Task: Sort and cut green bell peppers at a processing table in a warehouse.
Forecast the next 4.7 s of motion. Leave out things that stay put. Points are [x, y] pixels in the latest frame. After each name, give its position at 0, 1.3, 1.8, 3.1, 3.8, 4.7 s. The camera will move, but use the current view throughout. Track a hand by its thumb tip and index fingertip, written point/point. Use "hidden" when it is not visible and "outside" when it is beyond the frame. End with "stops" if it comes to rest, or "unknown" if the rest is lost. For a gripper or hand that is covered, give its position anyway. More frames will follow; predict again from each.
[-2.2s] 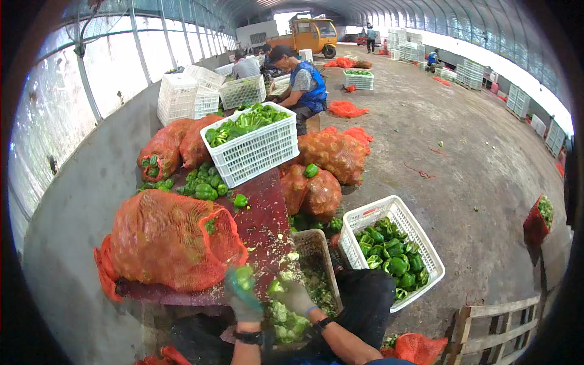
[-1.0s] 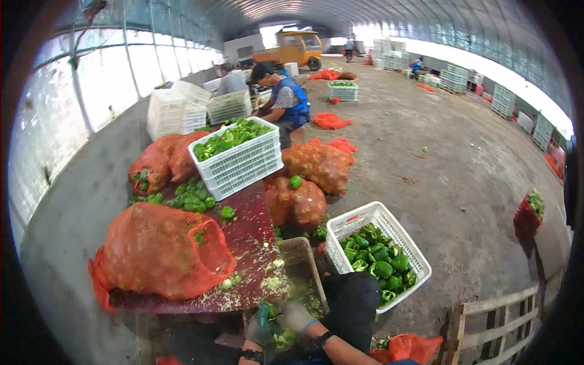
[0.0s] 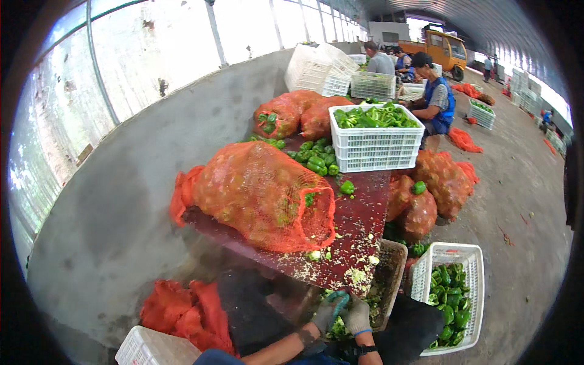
small curved knife: hidden [376, 278] [346, 300] [342, 302] stops
cut green pepper piece: [339, 308] [311, 274] [292, 266] hidden hidden hidden
round green bell pepper: hidden hidden hidden [307, 195] [305, 202] [303, 237]
left hand: [340, 297]/[344, 293] [302, 268]/[314, 257] [299, 263]/[297, 256] [307, 201]/[291, 187] [296, 218]/[303, 202] [287, 203]/[280, 194]
right hand: [340, 302]/[345, 293] [356, 294]/[359, 291] [336, 306]/[344, 302] [335, 304]/[338, 301] [335, 309]/[340, 304] [334, 309]/[337, 306]

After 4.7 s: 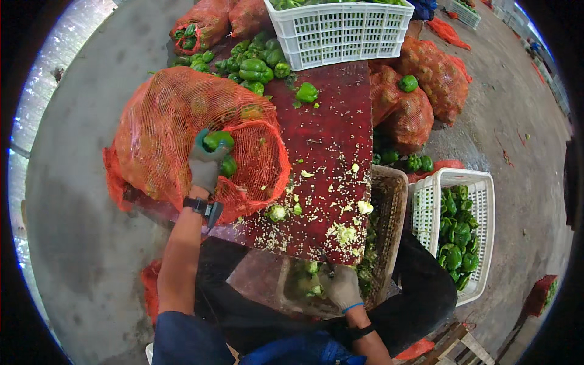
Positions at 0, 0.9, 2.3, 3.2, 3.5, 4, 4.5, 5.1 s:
small curved knife: [330, 267] [322, 265] [352, 237] [331, 239] [324, 242] [315, 231] [304, 217] [310, 204]
green bell pepper: [218, 141] [200, 151] [322, 227] [322, 227] [325, 226] [309, 221] [297, 231] [286, 248]
left hand: [223, 143]/[211, 130] [209, 150]/[193, 140] [330, 238]/[319, 204] [314, 223]/[307, 206] [314, 222]/[306, 206] [306, 227]/[297, 209] [289, 244]/[290, 219] [280, 251]/[284, 232]
right hand: [322, 273]/[326, 268] [320, 273]/[329, 276] [340, 259]/[346, 241] [323, 257]/[333, 251] [319, 252]/[325, 244] [319, 246]/[322, 237] [317, 241]/[322, 244] [320, 230]/[323, 234]

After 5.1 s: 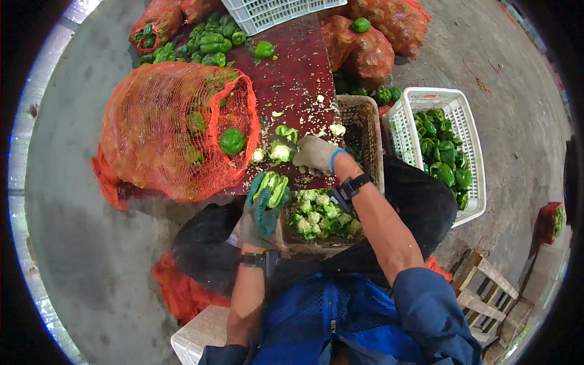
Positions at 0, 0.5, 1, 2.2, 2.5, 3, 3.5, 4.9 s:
small curved knife: [285, 142] [287, 161] [310, 151] hidden hidden [330, 156] [309, 164] [326, 161]
green bell pepper: [271, 188] [278, 181] [268, 181] [467, 156] hidden hidden hidden hidden
green pepper half: [286, 138] [286, 138] [286, 138] [311, 166] [317, 173] [300, 187] [299, 199] [283, 209]
left hand: [265, 190]/[267, 174] [275, 192]/[273, 172] [259, 189]/[261, 170] [438, 152]/[421, 110] [290, 165]/[291, 152] [296, 189]/[304, 174] [307, 202]/[303, 183] [262, 199]/[284, 180]
right hand: [300, 164]/[305, 168] [286, 183]/[299, 179] [309, 171]/[316, 163] [313, 176]/[324, 165] [315, 175]/[324, 162] [314, 183]/[318, 178] [303, 198]/[310, 193] [321, 182]/[316, 174]

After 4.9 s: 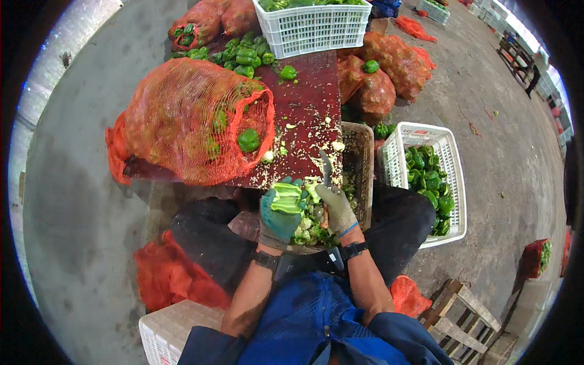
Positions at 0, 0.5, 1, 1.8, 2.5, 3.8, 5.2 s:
green pepper half: [287, 197] [276, 185] [335, 154] hidden hidden hidden hidden
round green bell pepper: [248, 140] [248, 140] [248, 140] [244, 139] [298, 169] [273, 171] [282, 177]
left hand: [268, 190]/[289, 178] [288, 184]/[275, 167] [346, 163]/[338, 144] [249, 145]/[240, 130] [298, 177]/[290, 156] [270, 173]/[259, 167] [279, 179]/[280, 170]
right hand: [320, 184]/[317, 180] [324, 184]/[331, 179] [324, 185]/[328, 182] [323, 186]/[325, 184] [314, 193]/[314, 190] [281, 192]/[285, 188] [290, 198]/[291, 196]

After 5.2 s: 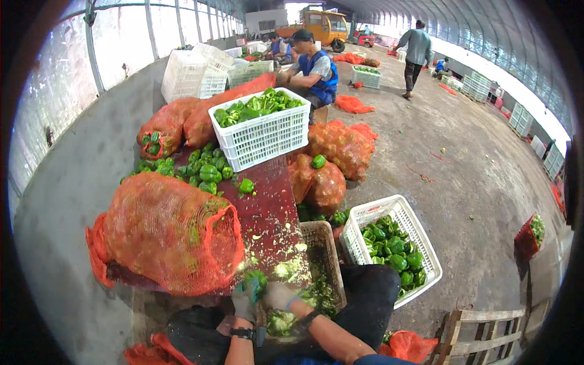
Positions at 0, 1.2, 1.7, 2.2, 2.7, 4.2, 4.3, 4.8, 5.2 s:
round green bell pepper: [255, 281] [252, 296] [251, 281] [234, 298] [268, 260] [256, 293] [260, 291] [261, 299] [266, 292]
left hand: [252, 283]/[251, 276] [249, 296]/[254, 290] [253, 288]/[245, 272] [250, 299]/[235, 293] [261, 262]/[263, 250] [264, 301]/[250, 286] [270, 295]/[253, 280] [265, 301]/[257, 286] [266, 294]/[256, 282]
right hand: [266, 297]/[266, 295] [260, 301]/[263, 297] [266, 264]/[272, 255] [268, 274]/[270, 262] [273, 277]/[275, 271] [270, 289]/[273, 283] [275, 283]/[276, 282] [275, 300]/[270, 293] [272, 294]/[272, 290]

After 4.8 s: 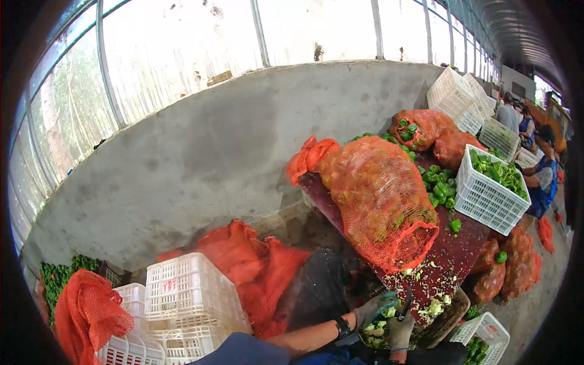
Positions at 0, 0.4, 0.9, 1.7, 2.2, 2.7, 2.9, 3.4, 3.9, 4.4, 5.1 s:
small curved knife: [407, 303] [414, 303] [405, 309] [412, 311] [428, 315] [424, 321] [424, 321] [419, 324] [417, 328] [411, 330] [409, 328]
round green bell pepper: [390, 307] [398, 307] [394, 308] [400, 310] [392, 301] [400, 293] [397, 289] [482, 326] hidden hidden hidden
green bell pepper: hidden hidden hidden hidden hidden hidden hidden hidden hidden [429, 223] [432, 235]
left hand: [391, 310]/[399, 297] [399, 307]/[401, 294] [394, 309]/[397, 301] [399, 308]/[403, 303] [387, 289]/[398, 289] [404, 298]/[407, 287] [400, 293]/[404, 280] [481, 327]/[485, 317] [431, 254]/[432, 254] [423, 226]/[421, 208] [432, 242]/[435, 233]
right hand: [394, 318]/[397, 310] [397, 312]/[400, 311] [390, 319]/[398, 315] [403, 314]/[407, 315] [419, 320]/[414, 321] [413, 320]/[412, 322] [413, 321]/[411, 323] [407, 328]/[405, 328] [404, 328]/[403, 329] [399, 330]/[397, 333] [399, 328]/[396, 329]

